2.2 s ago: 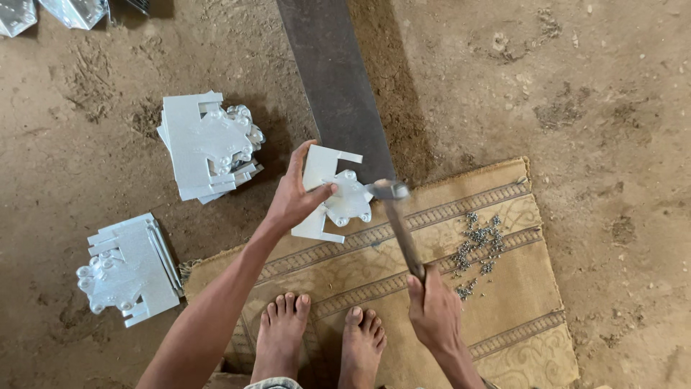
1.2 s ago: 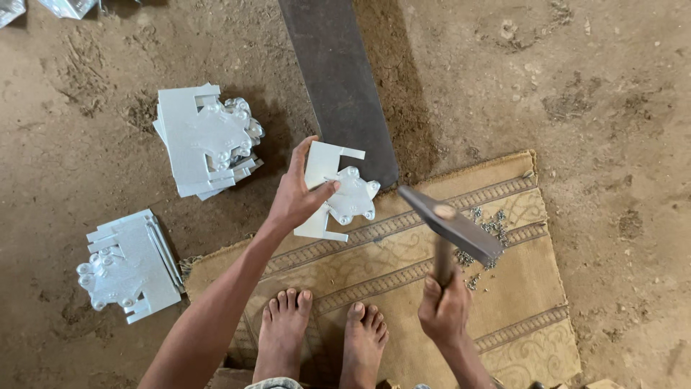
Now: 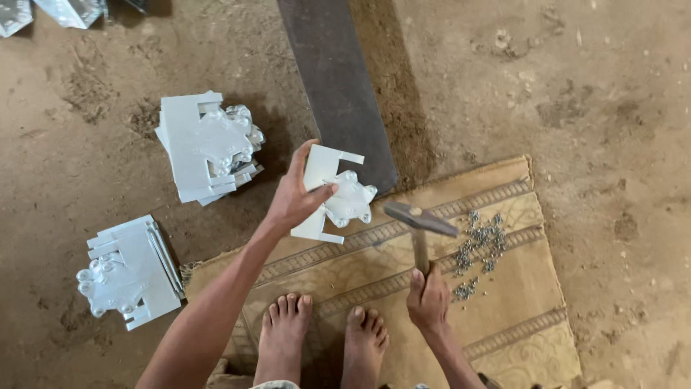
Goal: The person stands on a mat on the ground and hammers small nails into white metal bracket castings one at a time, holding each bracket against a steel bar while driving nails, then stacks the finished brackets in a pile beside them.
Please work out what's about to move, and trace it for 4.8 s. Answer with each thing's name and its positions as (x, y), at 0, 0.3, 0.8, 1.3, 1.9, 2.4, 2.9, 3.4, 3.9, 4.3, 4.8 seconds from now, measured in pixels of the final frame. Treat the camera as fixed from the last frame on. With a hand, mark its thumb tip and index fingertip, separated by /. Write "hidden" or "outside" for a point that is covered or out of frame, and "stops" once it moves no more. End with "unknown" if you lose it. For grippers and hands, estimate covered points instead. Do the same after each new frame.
hammer with wooden handle: (420, 238) (419, 265) (419, 265) (406, 251) (406, 225) (415, 226) (408, 229) (397, 259) stops
white metal bracket: (331, 194) (346, 210) (341, 218) (344, 209) (346, 211) (346, 207) (347, 205) (104, 272) (121, 275) stops
white metal bracket: (205, 144) (205, 144) (205, 144) (205, 144) (205, 144) (205, 144) (205, 144) (205, 144) (205, 144) (183, 156) (311, 155)
left hand: (336, 187)/(312, 140) (351, 202)/(331, 147) (346, 211)/(333, 153) (353, 204)/(339, 147) (353, 203)/(338, 144) (352, 202)/(337, 145) (353, 201)/(338, 145) (110, 255)/(85, 215) (173, 162)/(127, 137) (165, 158)/(134, 151) (297, 155)/(270, 126)
right hand: (412, 268)/(420, 259) (459, 229)/(462, 226) (376, 223)/(377, 211) (411, 279)/(423, 270) (423, 282)/(427, 278) (429, 285)/(436, 283) (410, 269)/(419, 265) (455, 272)/(468, 277) (471, 277)/(476, 278) (437, 267)/(441, 261) (373, 224)/(379, 216)

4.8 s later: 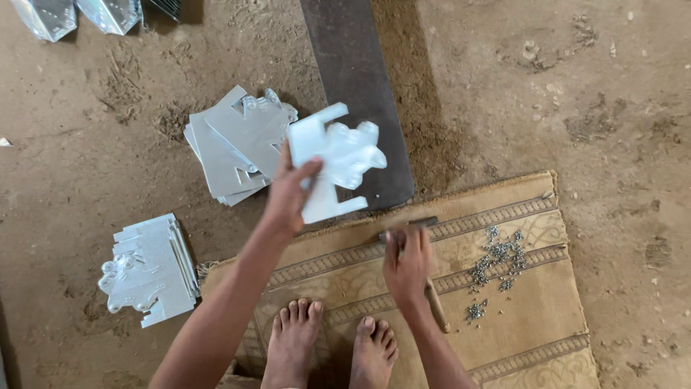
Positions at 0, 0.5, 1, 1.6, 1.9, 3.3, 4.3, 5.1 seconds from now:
hammer with wooden handle: (431, 290) (436, 255) (446, 255) (413, 264) (433, 260) (471, 287) (433, 258) (433, 258)
white metal bracket: (331, 162) (363, 172) (366, 171) (357, 177) (349, 182) (354, 177) (344, 198) (344, 205)
left hand: (318, 162)/(292, 132) (357, 171)/(325, 127) (358, 171)/(327, 124) (352, 173)/(327, 129) (346, 176)/(319, 135) (347, 173)/(323, 129) (340, 184)/(324, 153) (345, 194)/(326, 149)
right hand: (390, 233)/(397, 226) (447, 320)/(443, 317) (461, 307)/(476, 302) (419, 291)/(430, 292) (492, 233)/(496, 231) (445, 306)/(443, 303) (453, 263)/(455, 259) (388, 217)/(382, 211)

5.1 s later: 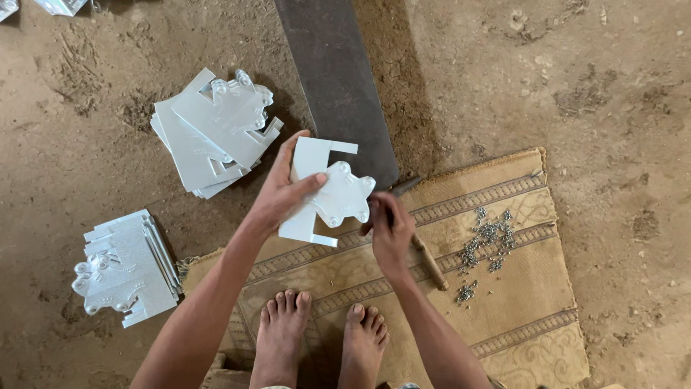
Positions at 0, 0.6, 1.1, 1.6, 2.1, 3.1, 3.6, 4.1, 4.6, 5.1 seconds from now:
hammer with wooden handle: (422, 249) (427, 233) (440, 251) (474, 292) (534, 296) (410, 267) (410, 267) (410, 267) (410, 267) (415, 258)
white metal bracket: (327, 191) (331, 190) (333, 187) (333, 186) (334, 185) (346, 204) (344, 201) (346, 204) (334, 215) (343, 206)
left hand: (326, 179)/(305, 133) (332, 179)/(314, 131) (334, 176)/(316, 127) (334, 175)/(317, 125) (334, 173)/(317, 124) (349, 192)/(333, 137) (350, 191)/(335, 137) (352, 195)/(340, 139) (339, 204)/(330, 145) (349, 195)/(338, 140)
right hand: (375, 202)/(368, 195) (442, 296)/(434, 300) (445, 310)/(446, 307) (449, 322)/(445, 308) (483, 329)/(495, 313) (497, 206)/(499, 201) (493, 216)/(500, 217) (519, 234)/(523, 236) (371, 208)/(367, 200) (431, 287)/(436, 286)

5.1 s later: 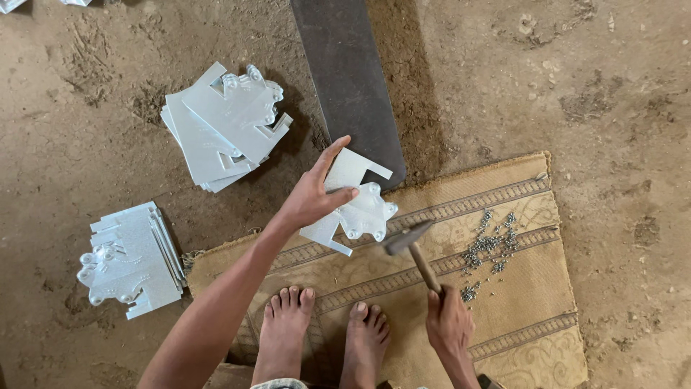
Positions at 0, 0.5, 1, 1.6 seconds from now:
hammer with wooden handle: (419, 257) (409, 224) (413, 221) (460, 246)
right hand: (433, 287)/(438, 286) (425, 274)/(431, 274) (432, 272)/(439, 266) (451, 297)/(457, 287)

